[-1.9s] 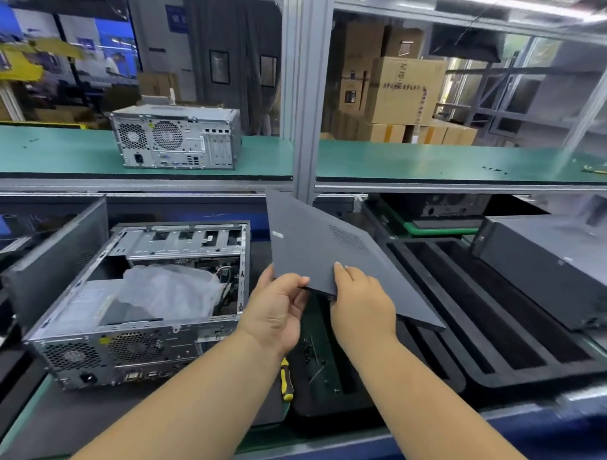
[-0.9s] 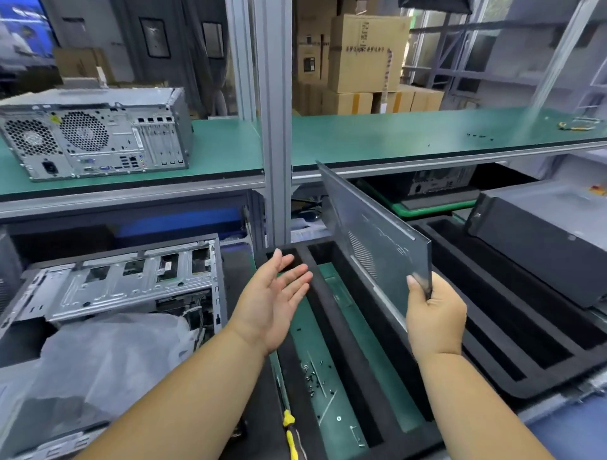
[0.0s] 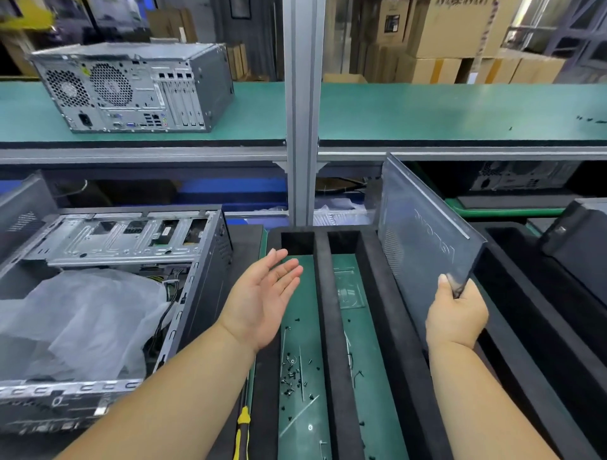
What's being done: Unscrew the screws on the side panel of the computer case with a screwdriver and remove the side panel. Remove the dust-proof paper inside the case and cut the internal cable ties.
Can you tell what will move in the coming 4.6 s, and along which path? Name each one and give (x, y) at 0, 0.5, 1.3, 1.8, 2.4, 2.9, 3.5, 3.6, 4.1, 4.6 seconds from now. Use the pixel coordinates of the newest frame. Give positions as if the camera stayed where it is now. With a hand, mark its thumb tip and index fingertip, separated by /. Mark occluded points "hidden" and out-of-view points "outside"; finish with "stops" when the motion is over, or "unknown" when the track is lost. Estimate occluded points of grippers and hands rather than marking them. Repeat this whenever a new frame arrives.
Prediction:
dark grey case side panel: (425, 242) (432, 250) (392, 254) stops
white translucent dust-proof paper: (85, 322) (85, 322) (85, 322) (85, 322) (66, 309) (4, 294) outside outside outside outside
left hand: (272, 253)/(288, 253) (281, 267)/(294, 264) (187, 300)/(223, 287) outside outside outside outside outside outside outside
right hand: (446, 278)/(440, 283) (444, 292)/(444, 292) (383, 298)/(396, 280) (95, 316)/(76, 319) (29, 332)/(59, 325) outside outside outside outside outside

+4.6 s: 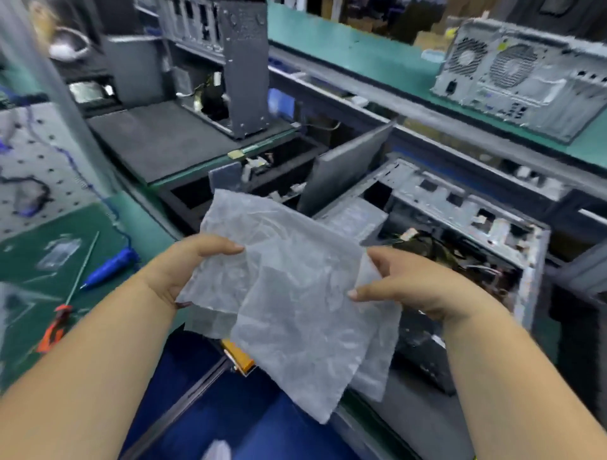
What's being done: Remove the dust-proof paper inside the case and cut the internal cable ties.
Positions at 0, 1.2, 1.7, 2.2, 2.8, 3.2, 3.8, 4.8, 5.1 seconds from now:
white translucent dust-proof paper: (299, 294) outside outside outside outside outside outside outside hidden
grey-handled cutting pliers: hidden (150, 282) (150, 282) (150, 282) (150, 282) (150, 282) (156, 278) (231, 178) (332, 159)
left hand: (245, 257)/(259, 247) outside outside (89, 245)/(97, 229) (321, 245)/(331, 242) (277, 231)/(284, 225) (170, 287)/(159, 271) (218, 206)/(222, 205) (309, 196)/(319, 195)
right hand: (348, 297)/(338, 269) outside outside (163, 244)/(154, 234) (411, 273)/(397, 261) (353, 251)/(340, 245) (212, 242)/(195, 238) (245, 216)/(260, 201) (301, 221)/(368, 161)

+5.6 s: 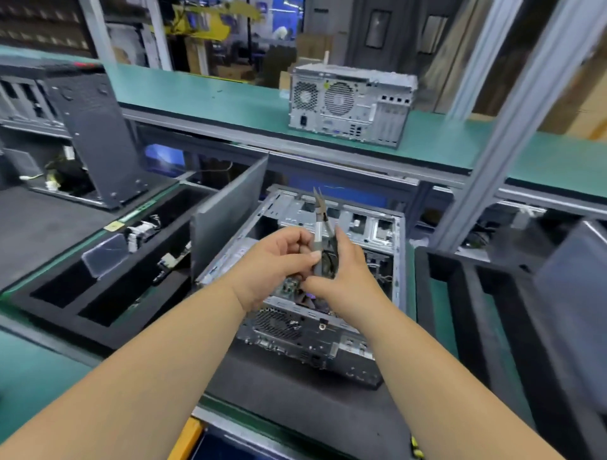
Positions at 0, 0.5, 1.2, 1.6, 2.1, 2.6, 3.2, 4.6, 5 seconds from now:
grey-handled cutting pliers: (323, 228) (368, 243) (364, 273) (364, 270) (362, 268) (369, 252) (427, 229) (407, 254) (318, 209)
bundle of black and coloured power cables: (339, 269) (350, 274) (364, 285) (362, 285) (360, 285) (261, 245) stops
left hand: (315, 259)/(315, 251) (344, 249)/(344, 250) (361, 257)/(359, 264) (360, 257)/(360, 263) (360, 257)/(360, 262) (349, 252)/(349, 260) (405, 260)/(409, 267) (409, 272)/(387, 271) (339, 235)/(335, 223)
right hand: (301, 282)/(332, 222) (365, 272)/(360, 262) (368, 265)/(365, 300) (367, 262)/(364, 293) (370, 261)/(358, 286) (373, 254)/(365, 271) (420, 274)/(405, 252) (401, 268)/(385, 270) (340, 223)/(314, 225)

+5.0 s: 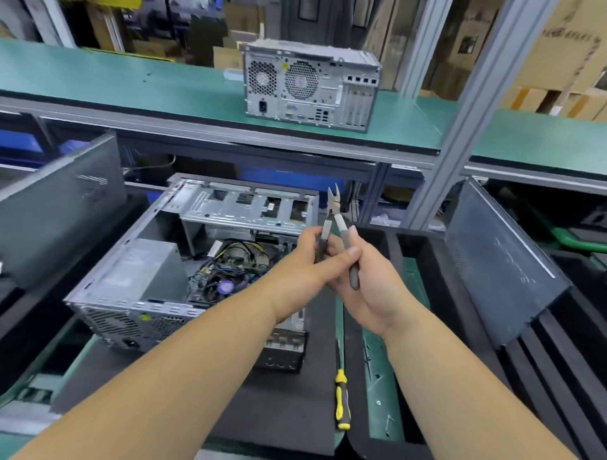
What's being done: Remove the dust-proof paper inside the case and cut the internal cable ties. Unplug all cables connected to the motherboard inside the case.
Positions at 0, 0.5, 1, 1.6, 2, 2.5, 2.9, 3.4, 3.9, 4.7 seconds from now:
grey-handled cutting pliers: (335, 224) (166, 234) outside outside outside hidden hidden hidden outside hidden
open metal computer case: (204, 270) (204, 270) (204, 270) (204, 270) (204, 270) (204, 270) (204, 270) (218, 273) (228, 273) (240, 270)
bundle of black and coloured power cables: (242, 256) (242, 256) (242, 256) (242, 256) (242, 256) (242, 256) (242, 256) (242, 256) (242, 256) (285, 258)
left hand: (359, 249)/(340, 229) (216, 256)/(216, 241) (81, 305)/(90, 291) outside outside (1, 454)/outside (106, 330)/(114, 321) (236, 327)/(233, 304) (250, 325)/(246, 311) (275, 222)/(283, 220)
right hand: (348, 230)/(316, 234) (229, 221)/(205, 237) (117, 255)/(89, 272) outside (12, 358)/outside (48, 354)/(19, 369) (161, 311)/(138, 315) (268, 321)/(266, 316) (286, 314)/(281, 311) (295, 248)/(297, 261)

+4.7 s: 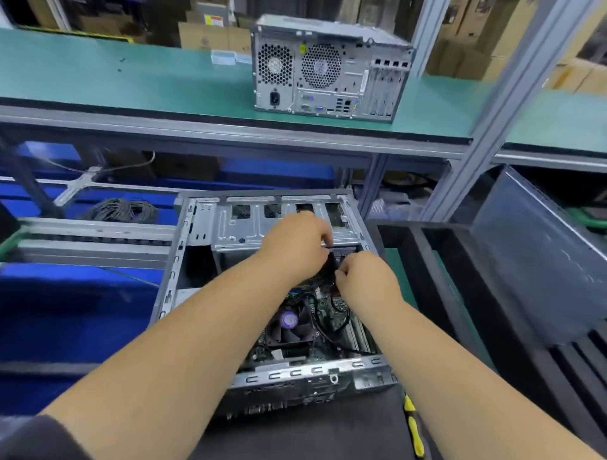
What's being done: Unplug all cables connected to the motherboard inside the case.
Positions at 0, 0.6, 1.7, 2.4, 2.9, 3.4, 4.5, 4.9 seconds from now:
bundle of black and coloured power cables: (327, 277) (328, 277) (334, 279) (336, 272) (331, 272) (291, 274) stops
left hand: (323, 244)/(332, 240) (327, 252)/(329, 236) (332, 251)/(329, 238) (323, 261)/(328, 239) (294, 226)/(311, 218) (261, 291)/(278, 287) (263, 287)/(264, 287) (265, 288)/(265, 292)
right hand: (344, 269)/(348, 284) (335, 266)/(348, 271) (348, 257)/(360, 263) (349, 260)/(355, 266) (344, 266)/(350, 257) (293, 307)/(291, 288) (300, 274)/(297, 266) (297, 273)/(293, 263)

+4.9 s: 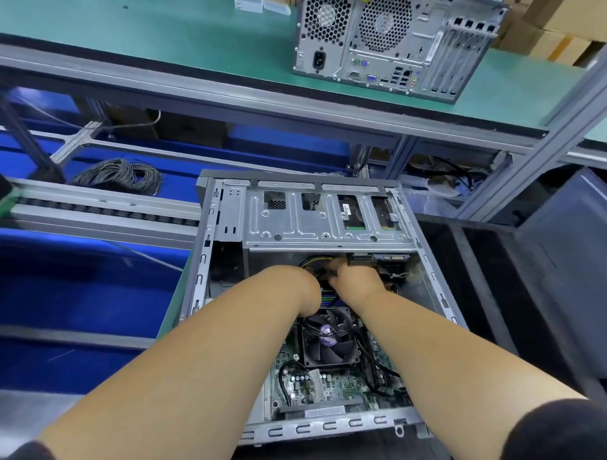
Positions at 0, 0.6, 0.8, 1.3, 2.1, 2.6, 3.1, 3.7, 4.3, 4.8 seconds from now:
bundle of black and coloured power cables: (322, 270) (322, 272) (323, 271) (322, 272) (324, 295) (347, 285) (375, 306) (410, 305) (376, 259) (435, 233)
left hand: (301, 296)/(298, 298) (292, 295)/(290, 303) (291, 293)/(289, 302) (292, 295)/(291, 303) (323, 279)/(321, 286) (332, 255)/(329, 266) (344, 305)/(348, 313) (393, 302)/(403, 317) (358, 238)/(383, 247) (437, 204)/(463, 222)
right hand: (330, 274)/(325, 261) (333, 274)/(323, 263) (331, 272)/(324, 262) (330, 273)/(322, 265) (340, 289)/(330, 291) (369, 331)/(362, 323) (414, 276)/(403, 289) (435, 283)/(410, 287) (432, 284)/(405, 278) (466, 228)/(441, 239)

